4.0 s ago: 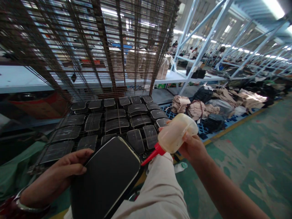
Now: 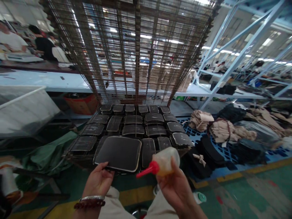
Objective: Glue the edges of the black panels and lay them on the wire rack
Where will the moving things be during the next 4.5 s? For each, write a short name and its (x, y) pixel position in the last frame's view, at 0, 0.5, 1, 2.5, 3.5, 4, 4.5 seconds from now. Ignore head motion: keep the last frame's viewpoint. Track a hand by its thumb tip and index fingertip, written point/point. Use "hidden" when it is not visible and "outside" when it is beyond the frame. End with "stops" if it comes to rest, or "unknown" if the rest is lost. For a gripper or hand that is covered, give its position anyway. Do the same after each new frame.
glue squeeze bottle with red nozzle: (163, 162) (184, 148) (147, 165) (190, 150) (176, 160) (173, 174) (172, 171)
black rounded rectangular panel: (118, 153) (120, 148) (134, 150) hidden (116, 185) (116, 177) (116, 166)
left hand: (110, 163)/(109, 153) (119, 158)/(117, 154) (137, 168)/(137, 163) unknown
right hand: (173, 156)/(166, 155) (191, 147)/(184, 143) (155, 161)/(150, 160) (198, 148)/(187, 139) (183, 159)/(178, 149) (180, 177)/(172, 155) (177, 175)/(171, 160)

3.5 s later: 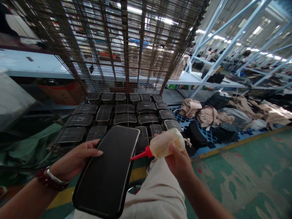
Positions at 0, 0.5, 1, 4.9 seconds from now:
glue squeeze bottle with red nozzle: (165, 144) (162, 156) (161, 154) hidden
black rounded rectangular panel: (108, 170) (108, 163) (108, 153) (116, 137)
left hand: (107, 153)/(113, 145) (104, 149)/(109, 141) (96, 145)/(101, 139) (138, 135)/(138, 133)
right hand: (172, 142)/(167, 134) (169, 158)/(162, 139) (166, 157)/(161, 143) unknown

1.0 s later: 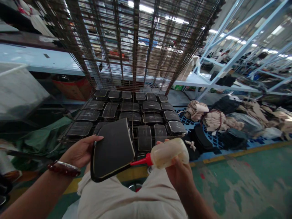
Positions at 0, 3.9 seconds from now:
black rounded rectangular panel: (113, 149) (121, 135)
left hand: (104, 140)/(108, 135) (142, 134)/(142, 132)

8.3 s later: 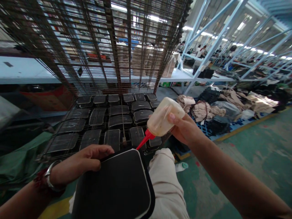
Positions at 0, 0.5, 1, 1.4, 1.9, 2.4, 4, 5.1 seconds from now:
glue squeeze bottle with red nozzle: (164, 118) (162, 119) (161, 122) (162, 127) (166, 124) (163, 129) (161, 143) (160, 141)
black rounded rectangular panel: (114, 187) (113, 187) (111, 183) (109, 180) (109, 171) (118, 172) hidden (120, 159)
left hand: (101, 170)/(118, 164) (100, 170)/(117, 161) (98, 167)/(114, 158) (98, 160)/(110, 151) (99, 159)/(103, 147) (110, 162)/(110, 151) unknown
right hand: (169, 115)/(161, 110) (167, 116)/(159, 112) (167, 120)/(161, 117) (169, 124)/(159, 119) (171, 120)/(166, 115) (167, 125)/(164, 124) (164, 146)/(161, 133) (163, 144)/(161, 132)

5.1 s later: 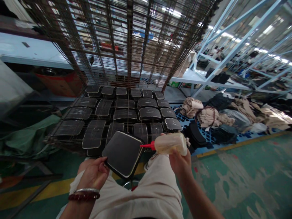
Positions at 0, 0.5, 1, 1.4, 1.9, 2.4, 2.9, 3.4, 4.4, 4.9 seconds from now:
glue squeeze bottle with red nozzle: (169, 144) (156, 151) (140, 150) (152, 149) (174, 131) (177, 126) (178, 126) (172, 137) (166, 168) (158, 146)
black rounded rectangular panel: (123, 154) (113, 138) (125, 137) (125, 154) (116, 160) (112, 167) (114, 165) (115, 169) (112, 165) (121, 158)
left hand: (108, 159)/(107, 150) (111, 151)/(107, 149) (130, 155)/(126, 152) (98, 147)/(102, 145) (106, 160)/(112, 142) (100, 166)/(108, 150) (106, 160)/(114, 148) (111, 158)/(118, 147) (109, 153)/(111, 146) (112, 152)/(114, 146)
right hand: (173, 148)/(171, 135) (162, 147)/(158, 146) (148, 145)/(144, 144) (156, 142)/(148, 141) (180, 126)/(172, 125) (184, 126)/(176, 118) (184, 124)/(179, 120) (178, 136)/(173, 130) (173, 174)/(164, 150) (163, 142)/(157, 141)

